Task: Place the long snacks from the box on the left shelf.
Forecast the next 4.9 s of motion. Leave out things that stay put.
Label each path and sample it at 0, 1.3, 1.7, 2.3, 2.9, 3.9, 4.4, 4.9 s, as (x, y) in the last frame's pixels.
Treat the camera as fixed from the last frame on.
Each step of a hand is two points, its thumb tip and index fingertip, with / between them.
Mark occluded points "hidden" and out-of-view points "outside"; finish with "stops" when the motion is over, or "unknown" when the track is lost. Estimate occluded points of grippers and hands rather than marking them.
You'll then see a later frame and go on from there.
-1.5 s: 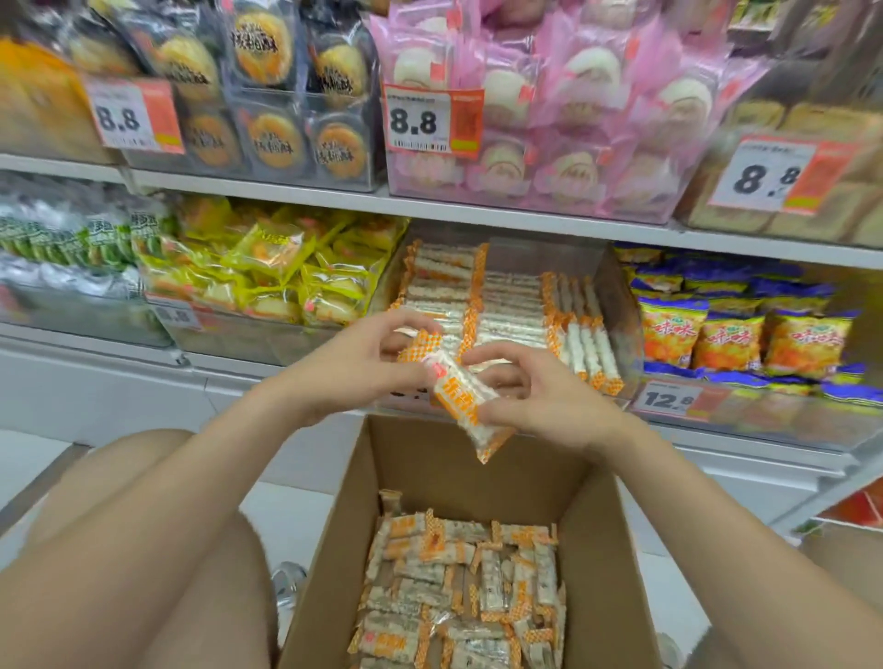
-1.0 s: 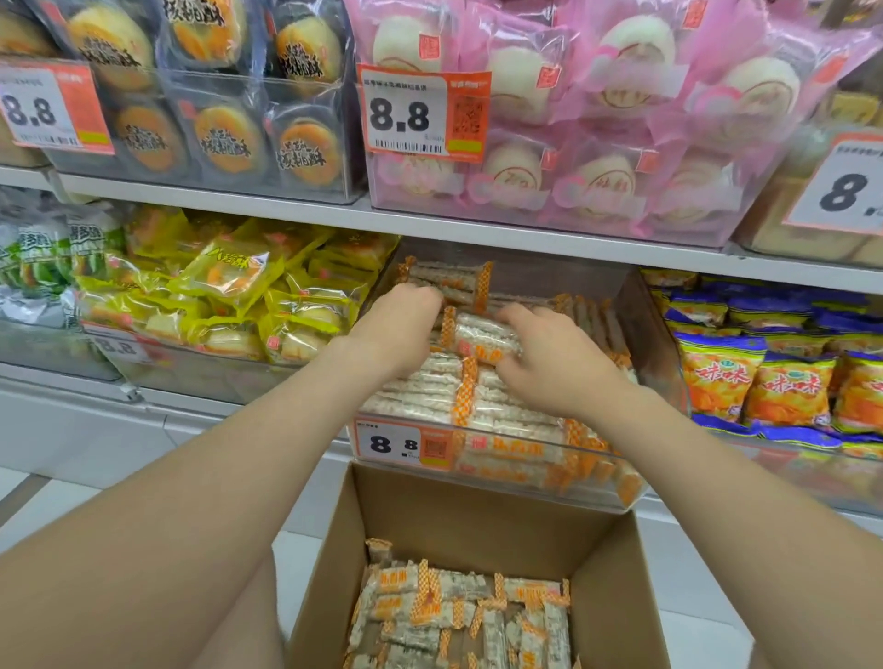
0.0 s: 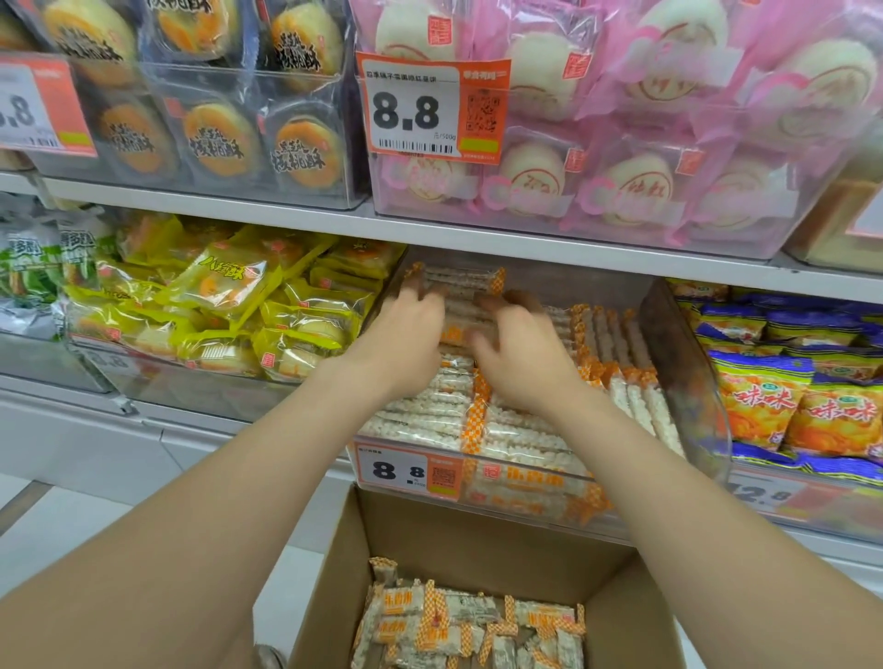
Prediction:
bunch of orange-white rice bars: (459, 317) (446, 326) (448, 326) (446, 328) (443, 332) (441, 321) (437, 322) (440, 336)
left hand: (416, 342)/(432, 316) (443, 373)/(443, 337) (441, 374)/(445, 335) (449, 380)/(449, 343) (458, 386)/(450, 335) (459, 371)/(448, 330) (456, 375)/(440, 343) (464, 464)/(452, 482)
right hand: (474, 329)/(477, 300) (477, 332)/(470, 303) (481, 333)/(483, 286) (504, 323)/(487, 286) (465, 340)/(464, 298) (483, 326)/(487, 302) (474, 327)/(463, 297) (506, 506)/(489, 507)

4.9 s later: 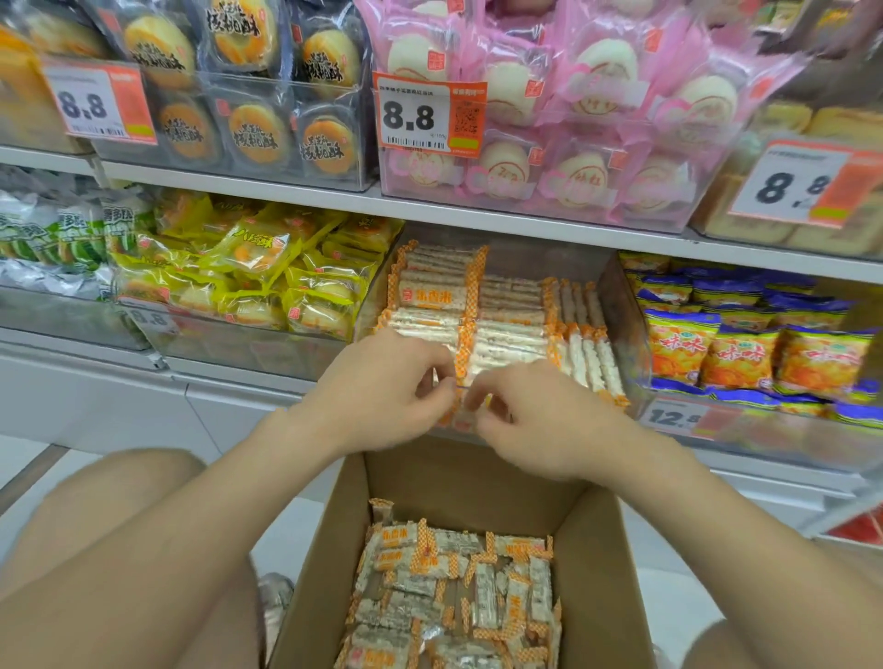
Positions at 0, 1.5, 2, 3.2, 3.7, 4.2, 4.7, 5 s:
bunch of orange-white rice bars: hidden outside outside (449, 484) (451, 316) (417, 313) (422, 315) (426, 316)
left hand: (452, 379)/(443, 394) outside outside (458, 477)/(462, 452) (409, 359)/(397, 316) (432, 393)/(418, 362) (416, 387)/(417, 359) (431, 506)/(428, 511)
right hand: (482, 410)/(470, 416) outside/(450, 665) outside (451, 491)/(475, 471) (480, 326)/(476, 295) (445, 308)/(438, 298) (462, 311)/(468, 284) (481, 495)/(483, 516)

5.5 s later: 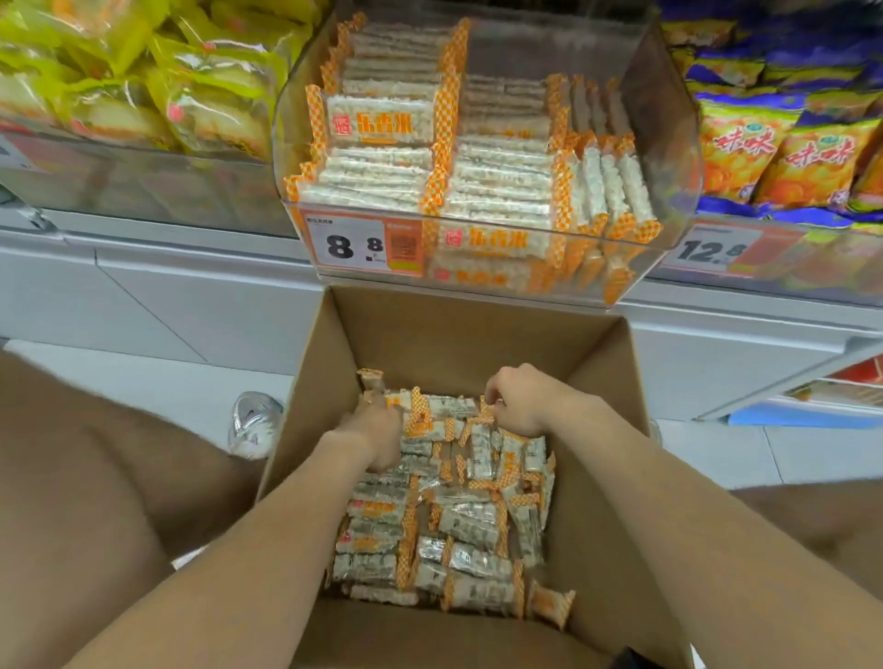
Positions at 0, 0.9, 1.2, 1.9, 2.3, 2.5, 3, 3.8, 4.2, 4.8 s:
bunch of orange-white rice bars: hidden hidden (481, 408) (461, 388) (428, 295) (415, 186) (370, 135) (364, 130) (371, 134) (371, 134)
left hand: (380, 437)/(391, 416) (392, 450)/(410, 414) (413, 457)/(416, 432) (432, 399)/(450, 374) (404, 283)/(420, 249) (372, 182)/(391, 133) (330, 181)/(330, 157) (336, 188)/(341, 161) (405, 377)/(405, 371) (367, 503)/(378, 462)
right hand: (503, 401)/(498, 409) (474, 460)/(443, 414) (480, 413)/(475, 398) (447, 373)/(453, 357) (417, 282)/(414, 251) (432, 209)/(409, 150) (401, 163)/(365, 112) (415, 137)/(395, 83) (461, 371)/(466, 386) (476, 441)/(465, 424)

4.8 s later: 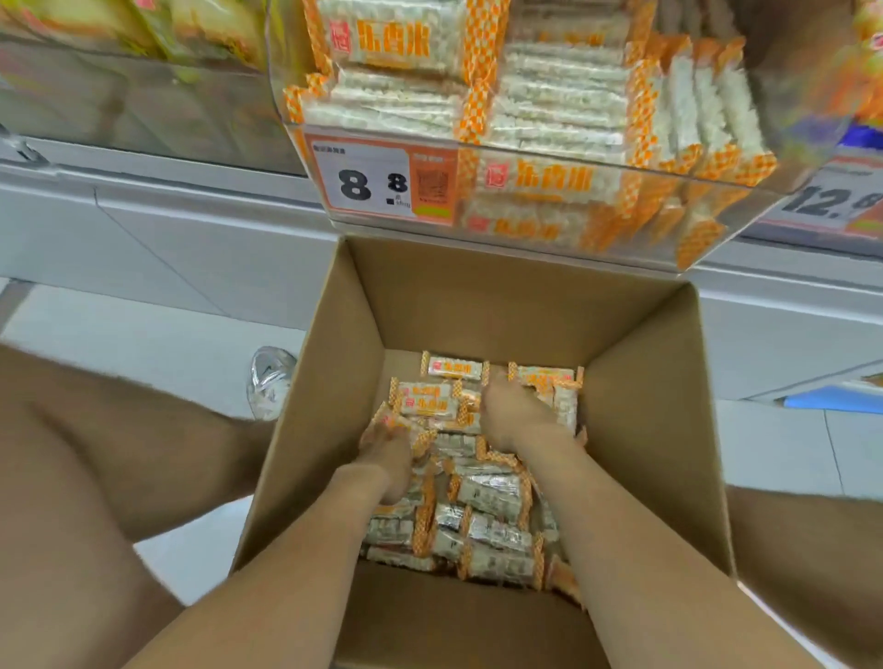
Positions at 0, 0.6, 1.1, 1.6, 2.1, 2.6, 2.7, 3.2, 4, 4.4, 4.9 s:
bunch of orange-white rice bars: hidden (459, 397) (466, 410) (477, 374) (440, 192) (397, 56) (386, 63) (389, 47) (383, 86) stops
left hand: (385, 467)/(397, 426) (391, 465)/(419, 446) (451, 445)/(444, 421) (474, 422)/(474, 345) (404, 186)/(425, 119) (315, 144)/(355, 96) (318, 133)/(348, 89) (360, 166)/(373, 57) (431, 338)/(442, 343) (413, 403)/(420, 387) (408, 411)/(427, 392)
right hand: (503, 412)/(491, 393) (487, 455)/(441, 403) (481, 416)/(488, 389) (494, 417)/(477, 370) (462, 222)/(458, 155) (438, 57)/outside (432, 62)/outside (439, 73)/(400, 18) (504, 350)/(502, 361) (503, 393)/(499, 397) (476, 437)/(474, 420)

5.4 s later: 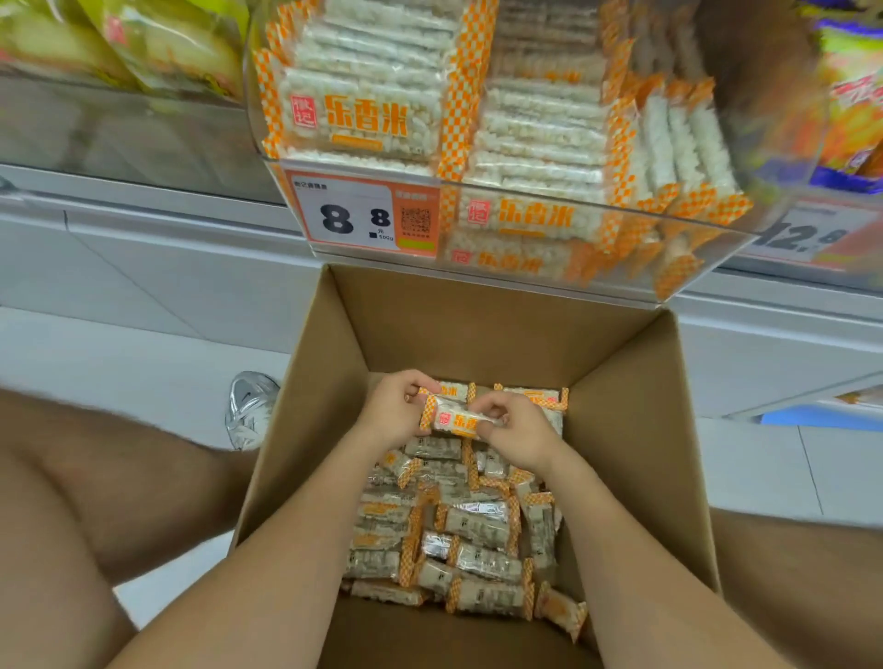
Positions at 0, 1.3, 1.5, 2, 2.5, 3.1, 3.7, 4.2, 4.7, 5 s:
bunch of orange-white rice bars: (457, 419) (349, 125) (350, 130) (367, 141) (368, 138) hidden hidden hidden (359, 141) (359, 141)
orange-white wrapped rice bar: hidden hidden hidden (479, 58) (565, 33) outside outside outside stops
left hand: (418, 396)/(437, 396) (281, 147)/(283, 43) (272, 171)/(281, 47) (296, 122)/(287, 113) (274, 169)/(292, 75) (570, 106)/outside (536, 145)/outside (525, 86)/outside (452, 432)/(446, 442) (422, 461)/(419, 456)
right hand: (480, 425)/(469, 415) (400, 113)/(391, 82) (406, 96)/(392, 80) (562, 72)/(537, 44) (649, 68)/(629, 34) (667, 33)/(669, 12) outside (618, 39)/(628, 25) (556, 435)/(553, 460) (508, 442)/(514, 454)

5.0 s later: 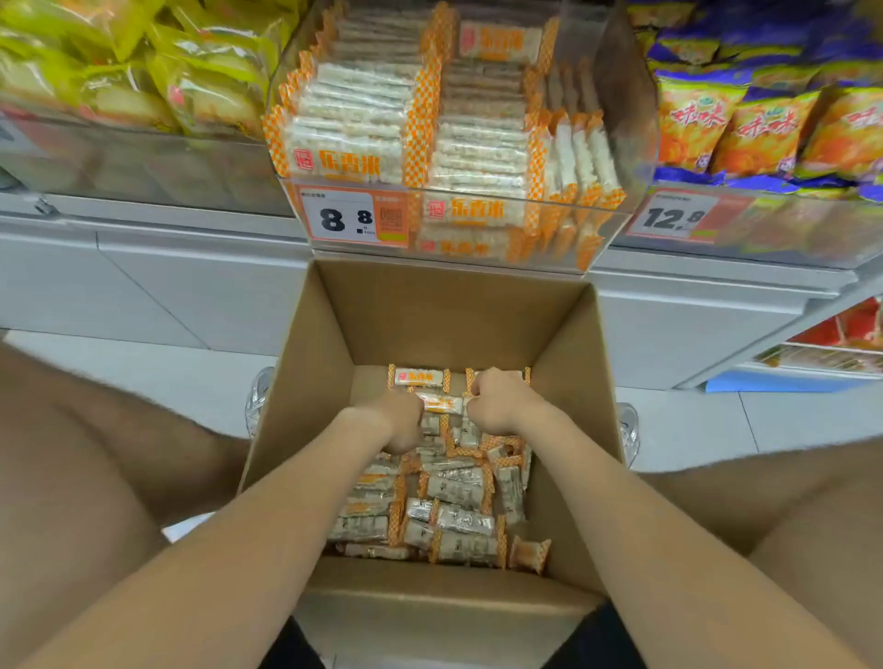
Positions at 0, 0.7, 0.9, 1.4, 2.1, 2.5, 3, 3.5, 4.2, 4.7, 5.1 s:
bunch of orange-white rice bars: hidden hidden (448, 422) (441, 395) (444, 335) (457, 235) (514, 68) (488, 58) (483, 53) (487, 45) (487, 45)
left hand: (409, 429)/(407, 428) (418, 444)/(431, 418) (404, 426)/(415, 416) (427, 403)/(437, 392) (430, 330)/(436, 326) (469, 224)/(459, 202) (455, 90)/(432, 36) (464, 106)/(434, 39) (448, 79)/(424, 58) (440, 85)/(432, 105) (407, 367)/(418, 373)
right hand: (480, 405)/(485, 414) (469, 445)/(475, 403) (455, 442)/(462, 418) (453, 385)/(454, 402) (470, 337)/(485, 341) (473, 273)/(494, 244) (543, 79)/(562, 56) (519, 65)/(512, 33) (515, 98)/(518, 35) (488, 127)/(487, 148) (506, 362)/(506, 369)

